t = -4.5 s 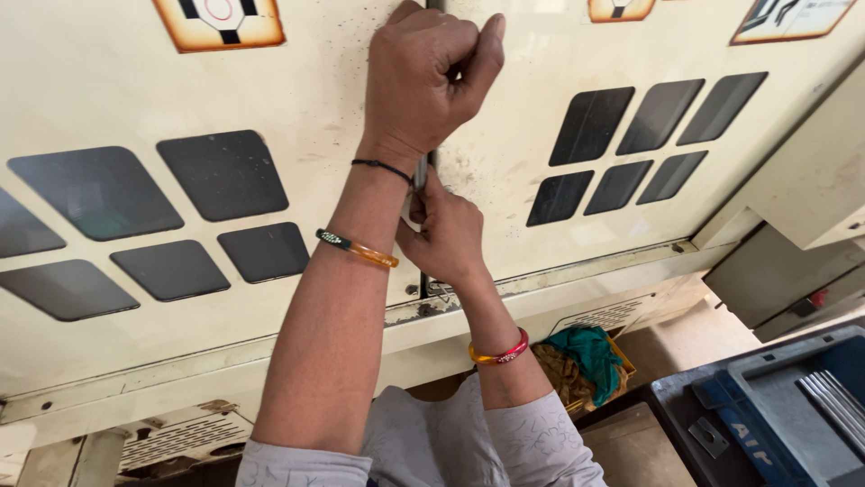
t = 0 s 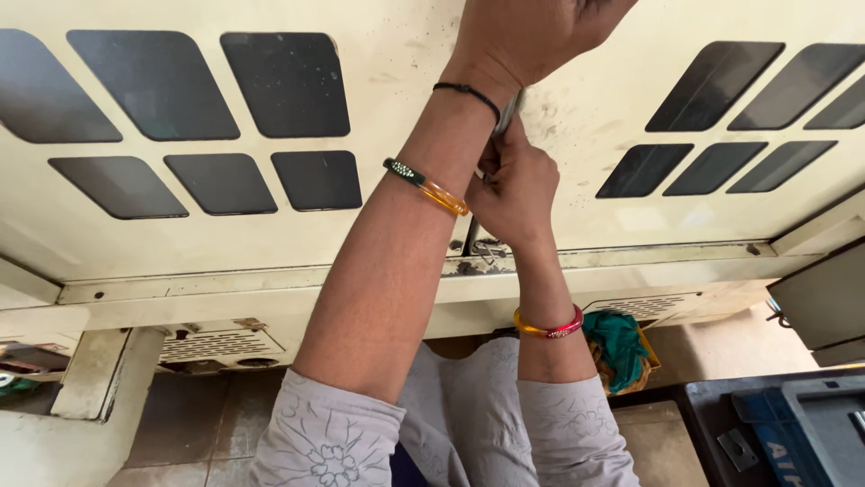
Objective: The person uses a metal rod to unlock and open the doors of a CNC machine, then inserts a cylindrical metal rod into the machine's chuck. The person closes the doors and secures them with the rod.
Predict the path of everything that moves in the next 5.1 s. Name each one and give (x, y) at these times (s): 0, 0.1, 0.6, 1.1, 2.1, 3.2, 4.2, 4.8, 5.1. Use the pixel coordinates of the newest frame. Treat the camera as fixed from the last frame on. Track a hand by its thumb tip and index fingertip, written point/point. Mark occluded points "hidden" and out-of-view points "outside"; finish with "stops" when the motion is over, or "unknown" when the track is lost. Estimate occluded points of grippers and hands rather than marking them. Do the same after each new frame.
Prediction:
left hand: outside/(575, 21) outside/(578, 20) outside/(584, 15) outside/(587, 11) outside/(551, 19) outside/(557, 3) outside/(559, 5) stops

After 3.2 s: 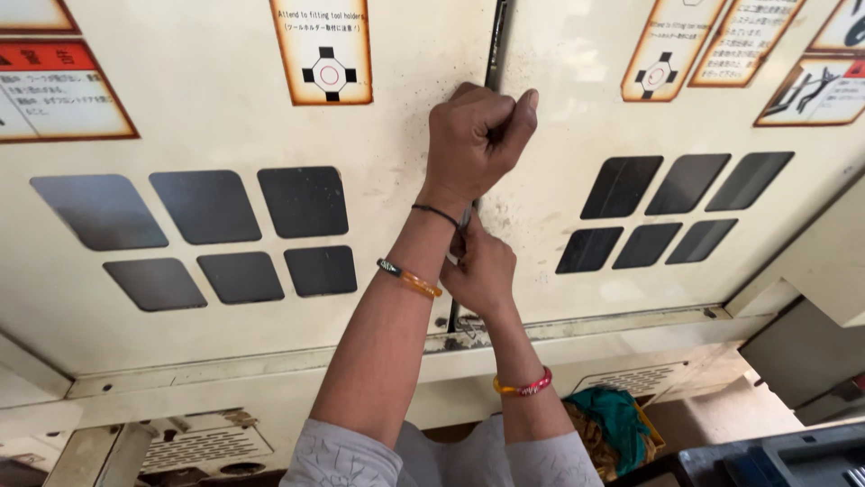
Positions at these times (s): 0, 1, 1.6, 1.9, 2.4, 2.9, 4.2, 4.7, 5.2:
right hand: (437, 252)/(453, 219) (437, 256)/(452, 212) (436, 256)/(453, 216) (435, 257)/(452, 213) (436, 257)/(456, 209) (441, 272)/(462, 217) outside outside outside

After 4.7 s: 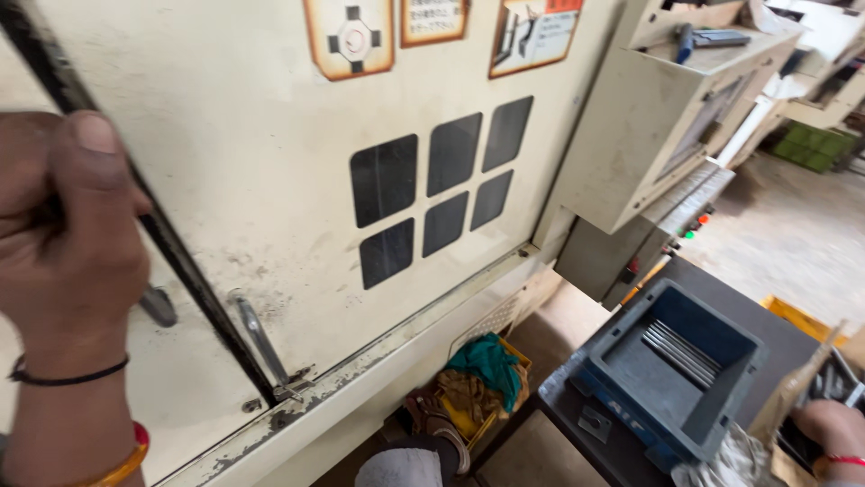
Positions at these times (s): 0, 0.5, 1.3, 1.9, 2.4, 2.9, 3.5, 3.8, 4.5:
dark steel rod: hidden hidden (349, 431) (320, 458) (329, 458) (381, 486) outside (99, 263) (168, 121)
dark steel rod: hidden hidden (356, 412) (329, 443) (355, 431) (418, 457) (392, 476) (345, 349) (307, 337)
left hand: (111, 143)/(131, 199) (151, 114)/(133, 196) (285, 421)/(324, 420) (301, 429)/(333, 433) (331, 485)/(339, 445) outside outside/(211, 463) (123, 275)/(91, 260) (202, 113)/(165, 108)
right hand: (790, 403)/(831, 412) (729, 353)/(741, 359) (371, 425)/(337, 431) (349, 439)/(307, 468) (377, 456)/(352, 457) (399, 447)/(376, 448) (383, 415)/(369, 437) (318, 309)/(313, 324) (282, 327)/(288, 355)

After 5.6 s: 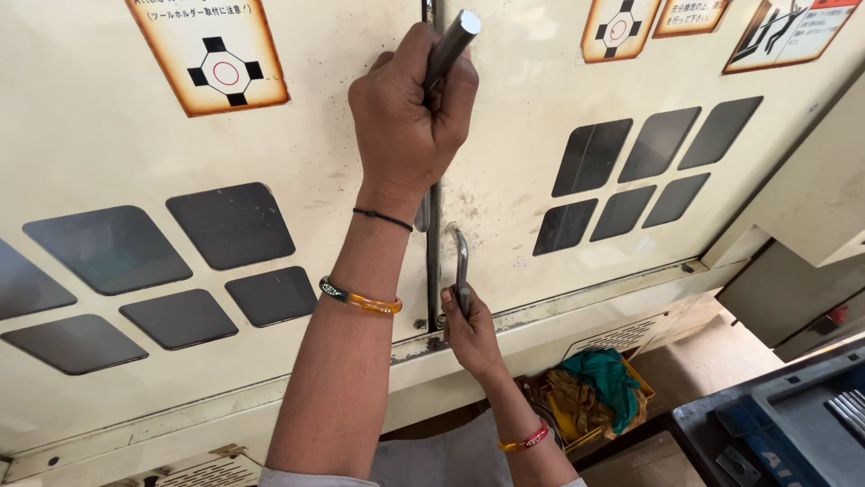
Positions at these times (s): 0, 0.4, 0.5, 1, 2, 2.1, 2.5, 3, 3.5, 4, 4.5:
dark steel rod: (443, 57) (450, 56) (448, 57) (434, 55) (442, 56) (445, 55) (442, 58) (436, 61) (440, 59) (443, 60) (463, 60)
left hand: (466, 48)/(448, 81) (475, 50)/(458, 77) (474, 50)/(457, 75) (456, 50)/(447, 66) (466, 48)/(450, 76) (466, 48)/(456, 62) (464, 49)/(451, 67) (459, 51)/(444, 77) (460, 50)/(448, 74) (465, 56)/(449, 76) (478, 58)/(457, 74)
right hand: (445, 293)/(442, 304) (447, 294)/(446, 306) (448, 294)/(446, 308) (453, 292)/(447, 306) (443, 303)/(448, 305) (445, 300)/(447, 304) (460, 304)/(450, 303) (461, 299)/(448, 305) (472, 294)/(448, 302) (454, 293)/(446, 299) (437, 297)/(451, 297)

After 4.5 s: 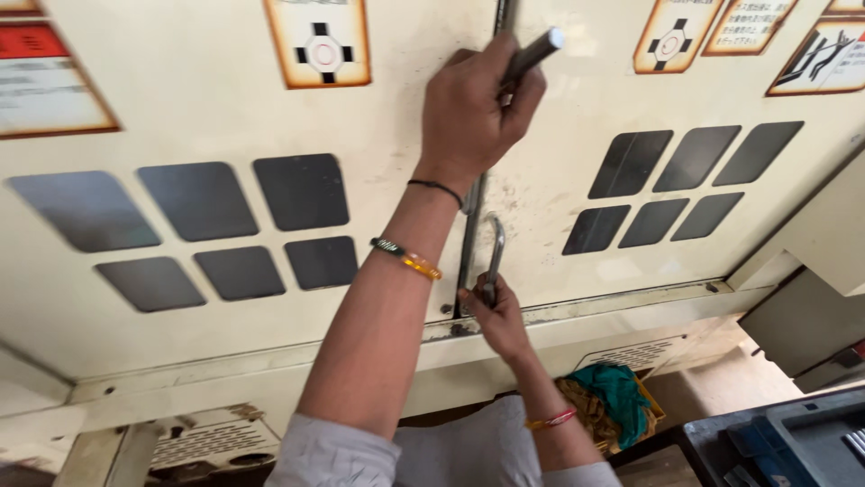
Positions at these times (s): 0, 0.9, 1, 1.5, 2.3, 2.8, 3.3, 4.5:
cream sliding machine door with long handle: (264, 170) (109, 182) (68, 184) outside outside outside stops
cream sliding machine door with short handle: (662, 146) (681, 149) (683, 147) (631, 168) hidden hidden hidden hidden
dark steel rod: (522, 64) (352, 90) (320, 84) (112, 114) outside outside outside outside
dark steel rod: (488, 295) (551, 299) (555, 295) (556, 299) (310, 255) (257, 221) (305, 177) (249, 180)
shiny machined metal rod: hidden hidden hidden (226, 167) (226, 167) (208, 167) (272, 179) (214, 214)
left hand: (536, 63)/(514, 76) (372, 79)/(356, 96) (340, 73)/(327, 92) (135, 100)/(112, 109) outside outside outside outside
right hand: (463, 291)/(476, 292) (527, 266)/(541, 269) (533, 266)/(547, 268) (535, 296)/(566, 280) (305, 223)/(322, 217) (241, 155)/(284, 183) (317, 167)/(339, 165) (257, 176)/(276, 168)

